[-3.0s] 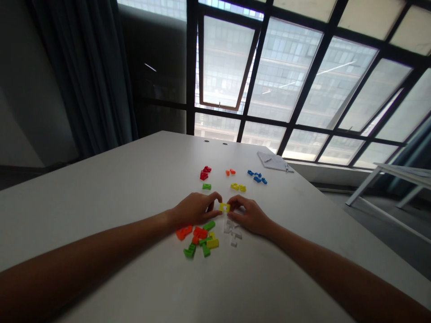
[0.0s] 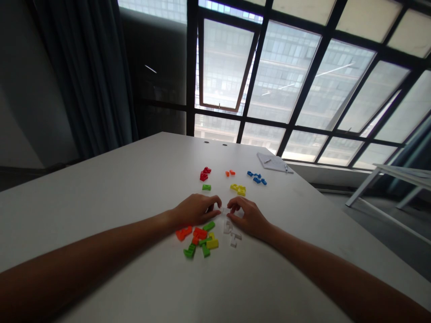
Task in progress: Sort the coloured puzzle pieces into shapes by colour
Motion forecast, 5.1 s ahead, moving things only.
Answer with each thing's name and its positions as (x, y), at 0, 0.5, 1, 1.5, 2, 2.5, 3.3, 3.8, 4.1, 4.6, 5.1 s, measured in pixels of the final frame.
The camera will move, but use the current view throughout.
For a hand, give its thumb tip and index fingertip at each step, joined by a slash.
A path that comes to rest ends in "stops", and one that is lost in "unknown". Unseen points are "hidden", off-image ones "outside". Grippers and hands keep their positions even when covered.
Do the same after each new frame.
white puzzle piece: (226, 211) (226, 208) (262, 191) stops
white puzzle piece: (228, 228) (228, 228) (228, 228) (228, 228) (226, 211) (226, 214) (227, 213) (225, 214) (226, 209) (270, 189) (269, 189)
right hand: (230, 215)/(229, 209) (231, 211)/(231, 206) (264, 191)/(265, 192) (236, 223)/(223, 221) (230, 218)/(231, 207) (229, 220)/(230, 207) (229, 220)/(229, 209) (229, 219)/(229, 211) (231, 213)/(233, 207) (271, 187)/(274, 187) (250, 200)/(248, 201)

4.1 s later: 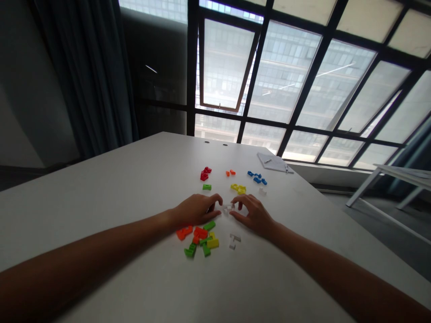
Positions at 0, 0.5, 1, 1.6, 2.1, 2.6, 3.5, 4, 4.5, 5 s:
white puzzle piece: (227, 209) (271, 189) (270, 189) stops
white puzzle piece: (234, 240) (234, 240) (234, 240) (226, 215) (227, 217) (226, 212) (226, 212) (227, 210) (271, 188) (270, 194)
left hand: (220, 213)/(221, 206) (218, 212)/(220, 210) (218, 212)/(220, 211) (220, 217)/(224, 207) (223, 223)/(230, 208) (223, 220)/(227, 208) (222, 219)/(226, 207) (221, 217)/(225, 206) (218, 213)/(224, 208) (218, 212)/(223, 209)
right hand: (232, 213)/(233, 206) (271, 187)/(274, 187) (250, 200)/(248, 200) (230, 218)/(228, 211) (230, 219)/(232, 212) (230, 216)/(231, 209) (232, 214)/(231, 209) (233, 212)/(231, 209) (272, 188)/(273, 187) (271, 190)/(268, 189)

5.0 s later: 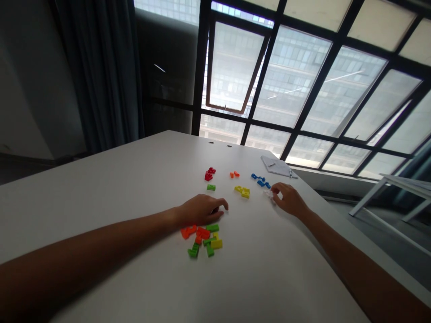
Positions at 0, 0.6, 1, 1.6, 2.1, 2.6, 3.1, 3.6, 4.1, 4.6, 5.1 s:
green puzzle piece: (213, 229) (216, 226) (216, 200) (214, 203) (214, 201) (216, 201) (206, 190) stops
orange puzzle piece: (203, 234) (203, 234) (203, 234) (203, 234) (203, 234) (203, 234) (203, 234) (202, 234) (214, 207) (215, 200) (215, 198)
left hand: (222, 213)/(226, 210) (215, 198)/(218, 196) (211, 205)/(213, 199) (212, 206)/(213, 204) (212, 204)/(212, 199) (212, 203)/(211, 198) (203, 191)/(198, 187) (204, 198)/(209, 198) (206, 203)/(214, 199) (214, 205)/(215, 196) (213, 202)/(211, 198)
right hand: (275, 194)/(272, 193) (222, 229)/(218, 226) (220, 204)/(221, 198) (219, 208)/(219, 200) (220, 206)/(219, 200) (220, 204)/(221, 198) (222, 206)/(219, 203) (213, 233)/(203, 232) (218, 210)/(213, 207) (216, 208)/(212, 203) (219, 203)/(218, 199)

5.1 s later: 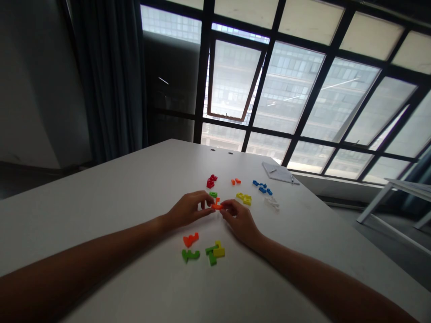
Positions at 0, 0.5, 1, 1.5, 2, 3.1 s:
orange puzzle piece: (217, 205) (217, 206) (240, 181) stops
orange puzzle piece: (191, 240) (191, 240) (191, 240) (191, 240) (191, 240) (218, 212)
left hand: (215, 210)/(213, 206) (216, 210)/(213, 206) (213, 208)/(214, 207) (214, 214)/(215, 216) (211, 206)/(213, 207) (215, 217)/(216, 209)
right hand: (221, 211)/(220, 206) (222, 211)/(222, 208) (243, 183)/(242, 181) (242, 182)/(238, 181) (197, 244)/(186, 242) (222, 212)/(221, 211)

